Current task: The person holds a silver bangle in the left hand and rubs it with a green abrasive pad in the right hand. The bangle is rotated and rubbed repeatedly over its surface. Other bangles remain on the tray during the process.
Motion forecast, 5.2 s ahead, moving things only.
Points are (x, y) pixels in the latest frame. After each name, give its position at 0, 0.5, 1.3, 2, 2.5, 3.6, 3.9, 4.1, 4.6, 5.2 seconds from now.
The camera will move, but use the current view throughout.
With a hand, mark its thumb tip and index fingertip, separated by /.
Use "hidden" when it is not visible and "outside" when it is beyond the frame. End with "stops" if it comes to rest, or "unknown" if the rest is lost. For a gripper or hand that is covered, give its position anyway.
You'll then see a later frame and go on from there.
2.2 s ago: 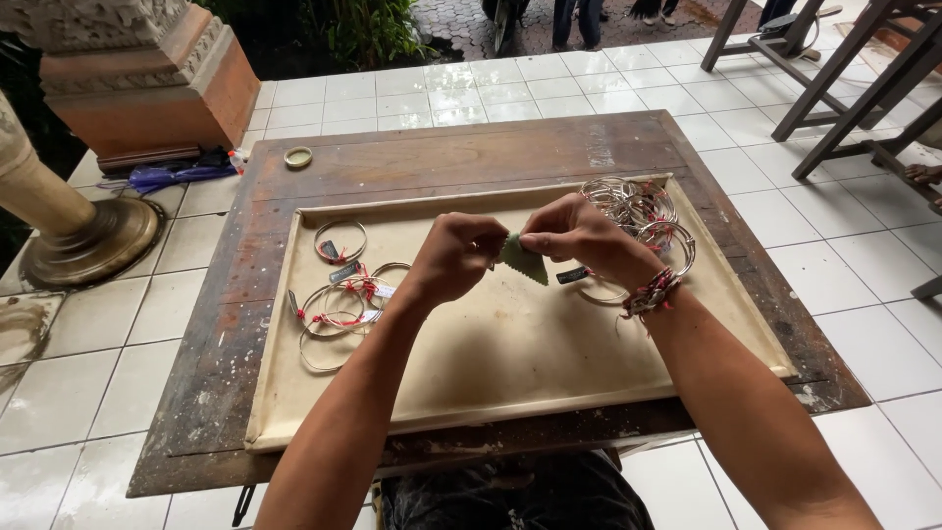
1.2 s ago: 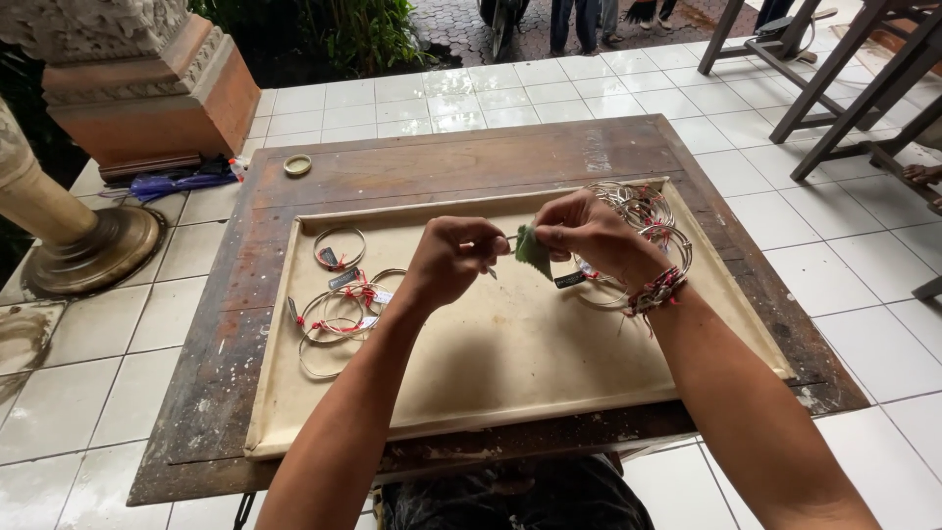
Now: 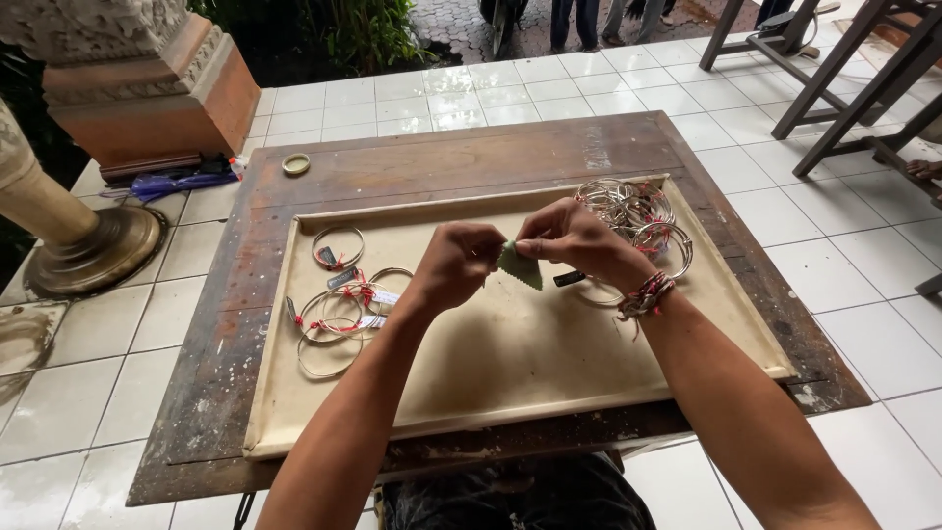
silver bangle with tag: (505, 249) (507, 240) (505, 242) (502, 242) (502, 239) (497, 234) (499, 234) (498, 240) (496, 234) (496, 231)
left hand: (499, 258)/(505, 262) (502, 242)/(509, 240) (495, 246)/(503, 245) (493, 243)/(502, 240) (493, 241)/(502, 242) (489, 241)/(496, 240) (486, 240)/(493, 236) (485, 244)/(497, 240) (487, 239)/(497, 229) (482, 231)/(491, 226)
right hand: (512, 249)/(507, 257) (522, 229)/(518, 240) (519, 240)/(513, 248) (512, 243)/(509, 248) (515, 243)/(511, 247) (510, 241)/(501, 236) (507, 243)/(499, 245) (505, 245)/(499, 248) (509, 237)/(501, 241) (512, 231)/(506, 236)

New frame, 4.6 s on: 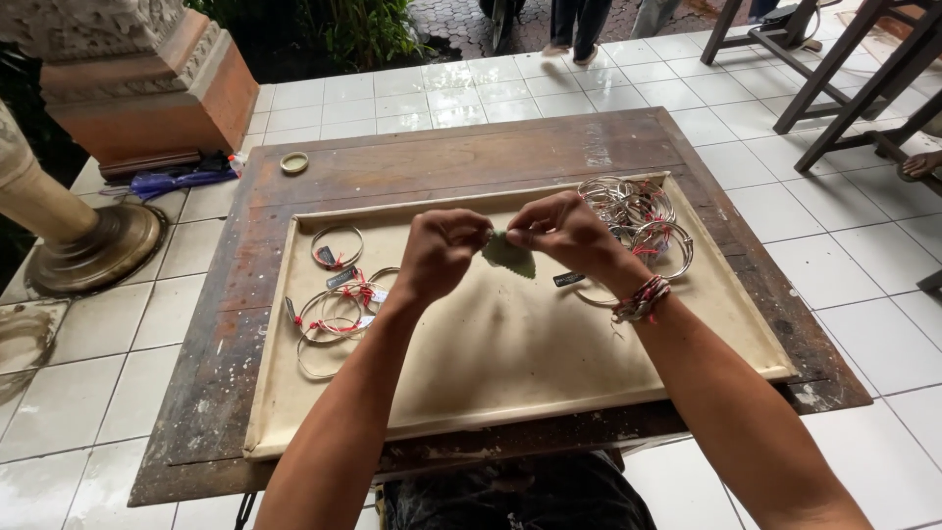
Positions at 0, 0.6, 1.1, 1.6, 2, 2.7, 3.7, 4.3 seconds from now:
green abrasive pad: (509, 253) (513, 250) (515, 257) (514, 260) (518, 253) (522, 258) (528, 250) (524, 237)
left hand: (487, 238)/(498, 227) (482, 229)/(492, 224) (493, 237)/(501, 234) (495, 244)/(505, 243) (494, 241)/(502, 238) (488, 241)/(500, 234) (495, 241)/(505, 242) (513, 233)/(516, 235)
right hand: (509, 236)/(501, 239) (512, 230)/(507, 235) (511, 241)/(506, 244) (509, 244)/(505, 248) (513, 240)/(509, 246) (512, 242)/(506, 249) (518, 231)/(514, 236) (519, 216)/(514, 211)

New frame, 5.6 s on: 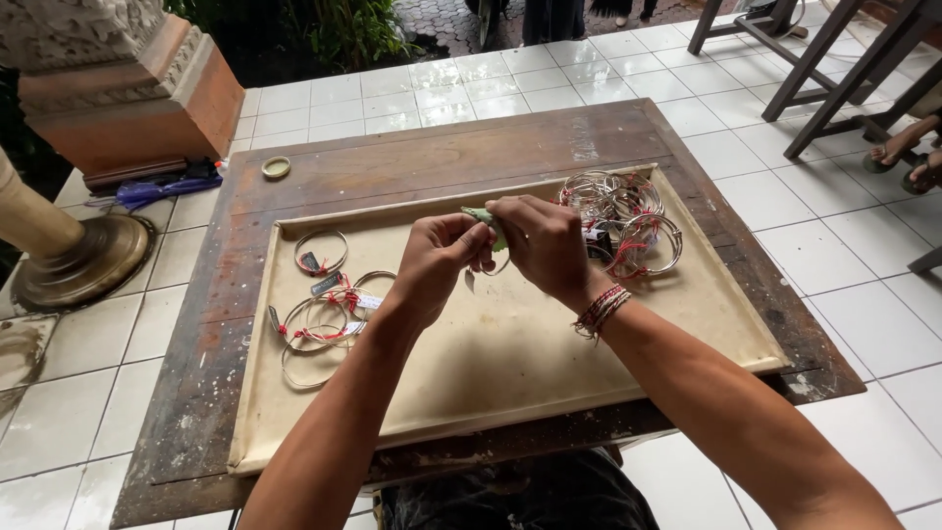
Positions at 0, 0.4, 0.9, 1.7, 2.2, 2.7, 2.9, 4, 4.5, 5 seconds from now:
silver bangle with tag: (490, 247) (497, 229) (516, 220) (498, 227) (495, 245) (508, 227) (518, 220) (493, 247) (513, 226) (511, 224)
green abrasive pad: (489, 225) (497, 216) (498, 207) (503, 209) (492, 223) (498, 205) (495, 204) (482, 221) (501, 203) (499, 203)
left hand: (489, 223)/(496, 239) (499, 233)/(507, 239) (502, 239)/(519, 247) (498, 231)/(506, 242) (493, 227)/(501, 243) (505, 238)/(511, 245) (505, 240)/(520, 247) (489, 228)/(498, 245) (503, 241)/(513, 247) (504, 243)/(509, 254)
right hand: (492, 209)/(481, 213) (504, 204)/(496, 202) (490, 204)/(492, 215) (510, 196)/(505, 193) (499, 206)/(491, 211) (502, 204)/(501, 207) (489, 209)/(493, 215) (495, 211)/(483, 218) (502, 201)/(504, 205) (502, 207)/(503, 211)

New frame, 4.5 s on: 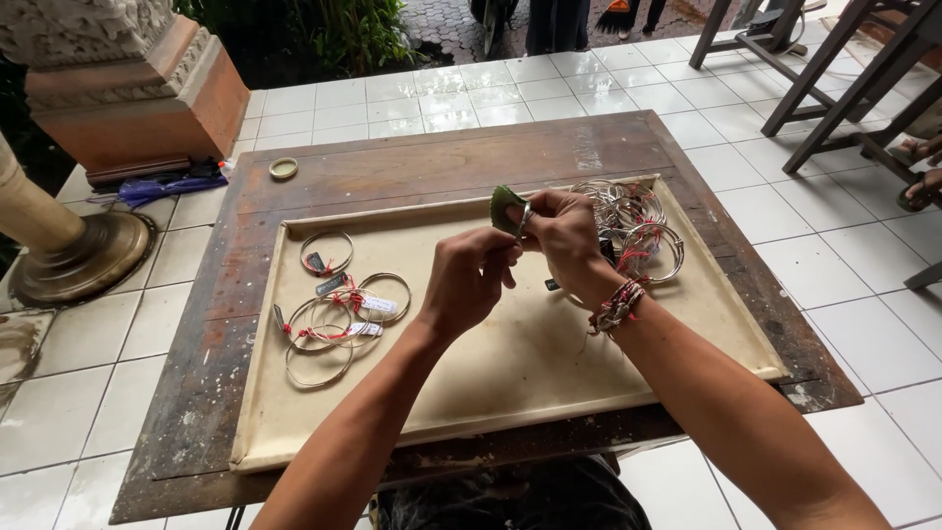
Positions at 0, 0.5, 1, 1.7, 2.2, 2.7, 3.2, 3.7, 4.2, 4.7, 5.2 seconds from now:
silver bangle with tag: (520, 231) (518, 229) (511, 235) (514, 233) (513, 228) (497, 251) (516, 236) (505, 227) (503, 244) (509, 229) (496, 247)
green abrasive pad: (508, 208) (506, 208) (508, 214) (506, 212) (503, 210) (487, 229) (508, 217) (506, 214) (501, 219) (502, 216) (487, 226)
right hand: (509, 206)/(510, 210) (509, 212)/(509, 216) (524, 201)/(509, 200) (521, 212)/(510, 202) (509, 213)/(510, 217) (501, 226)/(488, 229) (510, 222)/(510, 225) (511, 210)/(513, 207) (513, 207)/(506, 210) (499, 222)/(500, 226) (502, 222)/(489, 226)

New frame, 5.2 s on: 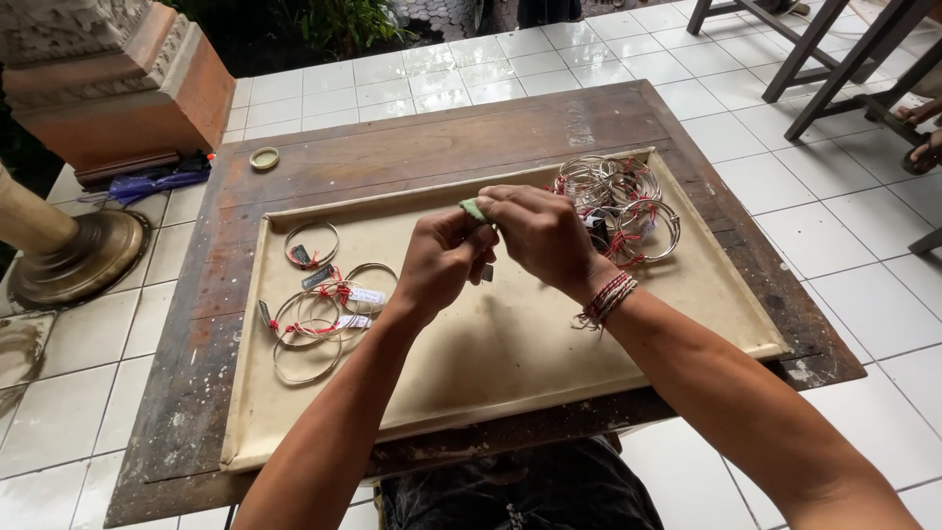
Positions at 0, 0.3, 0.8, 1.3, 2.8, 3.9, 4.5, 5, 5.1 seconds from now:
green abrasive pad: (474, 209) (494, 202) (485, 210) (482, 208) (476, 206) (499, 204) (477, 213) (491, 214) (490, 215)
right hand: (489, 204)/(476, 209) (509, 200)/(501, 196) (495, 203)/(482, 199) (498, 203)/(487, 202) (491, 210)/(475, 208) (507, 193)/(502, 189) (492, 213)/(478, 214) (504, 202)/(497, 200) (500, 205)/(490, 205)

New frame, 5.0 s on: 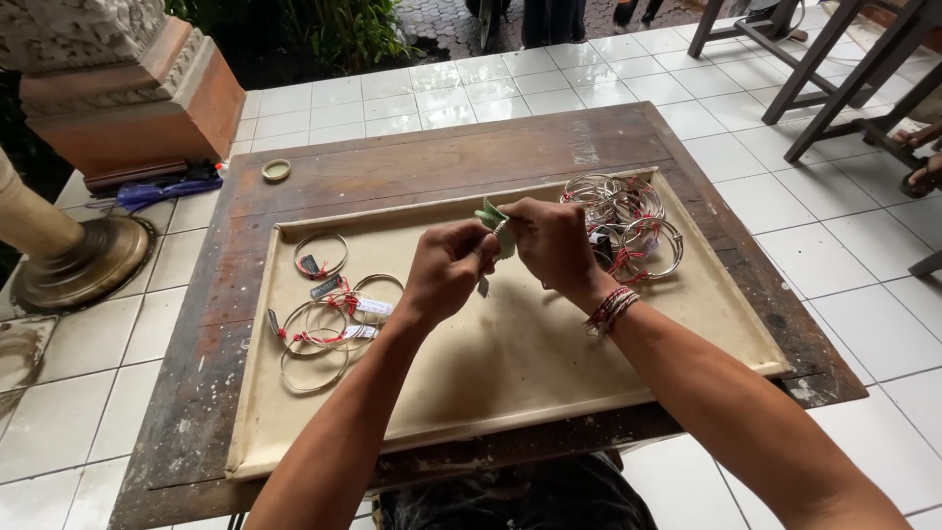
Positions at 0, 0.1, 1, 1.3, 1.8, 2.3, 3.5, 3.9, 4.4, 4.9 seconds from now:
silver bangle with tag: (492, 246) (492, 250) (486, 254) (476, 235) (496, 253) (496, 246) (499, 244) (500, 245) (506, 242) (494, 244)
green abrasive pad: (496, 227) (495, 228) (495, 243) (502, 240) (516, 262) (513, 260) (529, 251) (523, 253) (511, 257) (528, 257)
left hand: (493, 237)/(500, 254) (489, 237)/(498, 253) (480, 240)/(487, 254) (459, 220)/(471, 226) (489, 241)/(502, 248) (483, 235)/(499, 246) (498, 245)/(502, 242) (489, 250)/(497, 250) (492, 251)/(502, 257) (486, 236)/(496, 239)
right hand: (509, 216)/(503, 214) (505, 219)/(496, 219) (492, 228)/(479, 233) (505, 224)/(497, 220) (501, 246)/(500, 258) (501, 246)/(502, 260) (509, 237)/(511, 254) (506, 242)/(509, 257) (496, 248)/(496, 261) (503, 233)/(502, 250)

